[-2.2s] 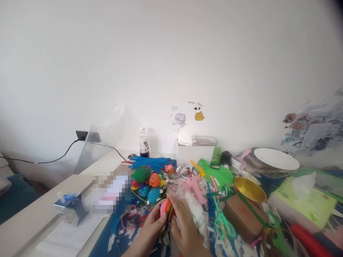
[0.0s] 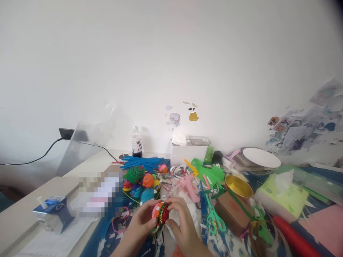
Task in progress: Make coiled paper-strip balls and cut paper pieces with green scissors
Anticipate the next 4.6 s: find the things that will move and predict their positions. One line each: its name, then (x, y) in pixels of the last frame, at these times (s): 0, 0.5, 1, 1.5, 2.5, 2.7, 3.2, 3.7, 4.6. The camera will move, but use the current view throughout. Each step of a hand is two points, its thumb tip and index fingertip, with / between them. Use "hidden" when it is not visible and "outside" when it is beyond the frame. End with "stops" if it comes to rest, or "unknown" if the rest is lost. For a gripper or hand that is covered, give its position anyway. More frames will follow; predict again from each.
pink and orange striped paper ball: (160, 213) (160, 213) (160, 213) (162, 210) (162, 209) (165, 208) (165, 208) (168, 208) (164, 176)
left hand: (157, 219)/(161, 203) (157, 218)/(160, 202) (157, 219)/(161, 203) (159, 213)/(166, 199) (159, 208)/(163, 198) (159, 205)/(162, 201) (161, 207)/(157, 216) (158, 205)/(155, 215) (154, 205)/(152, 211)
right hand: (168, 219)/(167, 212) (168, 221)/(167, 214) (167, 221)/(167, 214) (168, 219)/(168, 221) (173, 207)/(170, 209) (175, 204)/(172, 205) (174, 201)/(172, 205) (176, 201)/(173, 205) (161, 162)/(163, 161)

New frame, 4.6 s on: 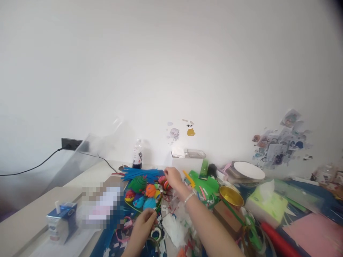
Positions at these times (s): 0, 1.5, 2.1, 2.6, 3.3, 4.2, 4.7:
pink glue gun: hidden (202, 182) (205, 179) (205, 180) (201, 182) (200, 182) (189, 192)
left hand: (159, 210)/(156, 217) (176, 213)/(177, 212) (192, 187)/(190, 184) unknown
right hand: (164, 172)/(165, 171) (200, 185)/(197, 183) (204, 184)/(203, 187) (203, 184)/(200, 185) (199, 186)/(197, 183) (196, 191)/(199, 182) (192, 198)/(191, 190)

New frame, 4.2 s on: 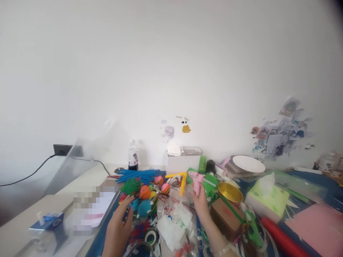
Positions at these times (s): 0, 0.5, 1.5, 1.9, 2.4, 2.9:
pink glue gun: (197, 181) (186, 191) (182, 195) stops
large green paper coil: (132, 186) (132, 186) (130, 187) (131, 186) (121, 180) (122, 180)
orange paper ball: (145, 193) (145, 193) (147, 188) (153, 183) (146, 192) (142, 192)
left hand: (133, 208)/(134, 199) (122, 183)/(121, 179) (125, 184)/(125, 179) (133, 190)/(130, 179) (121, 180)/(119, 178) (122, 182)/(120, 177)
right hand: (192, 190)/(196, 180) (189, 198)/(188, 189) (155, 184)/(154, 187) (159, 180)/(159, 182) (153, 185)/(151, 187) (145, 188)/(145, 184)

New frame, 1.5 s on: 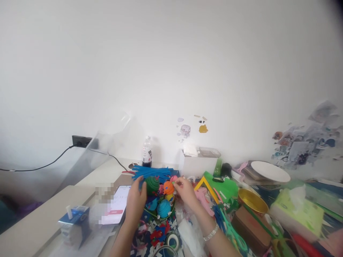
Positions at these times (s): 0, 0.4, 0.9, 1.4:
large green paper coil: (151, 185) (152, 184) (143, 177) (144, 177)
orange paper ball: (168, 188) (175, 184) (166, 191) (163, 192)
left hand: (146, 182)/(144, 176) (153, 189)/(149, 176) (143, 177)/(139, 174) (144, 179)/(139, 174)
right hand: (175, 184)/(174, 186) (180, 180)/(179, 182) (172, 185)/(170, 186) (165, 187)/(164, 183)

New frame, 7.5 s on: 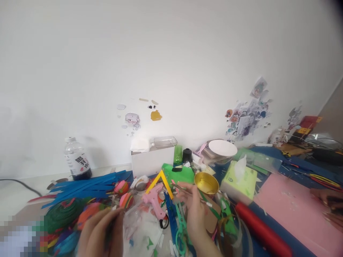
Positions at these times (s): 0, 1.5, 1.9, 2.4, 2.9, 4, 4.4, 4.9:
thin dark pencil: (188, 193) (177, 237) outside outside outside outside stops
blue paper strip: (169, 214) (169, 214) (169, 214) (162, 228) (160, 212) (162, 209) (148, 215) (131, 216)
green scissors: (181, 232) (181, 232) (181, 232) (181, 232) (181, 232) (179, 222) (181, 204) (146, 234)
right hand: (192, 185)/(181, 187) (171, 209)/(166, 203) outside/(171, 249) outside/(181, 245) outside/(183, 236) (184, 246)/(184, 235) (182, 230)/(179, 213) outside

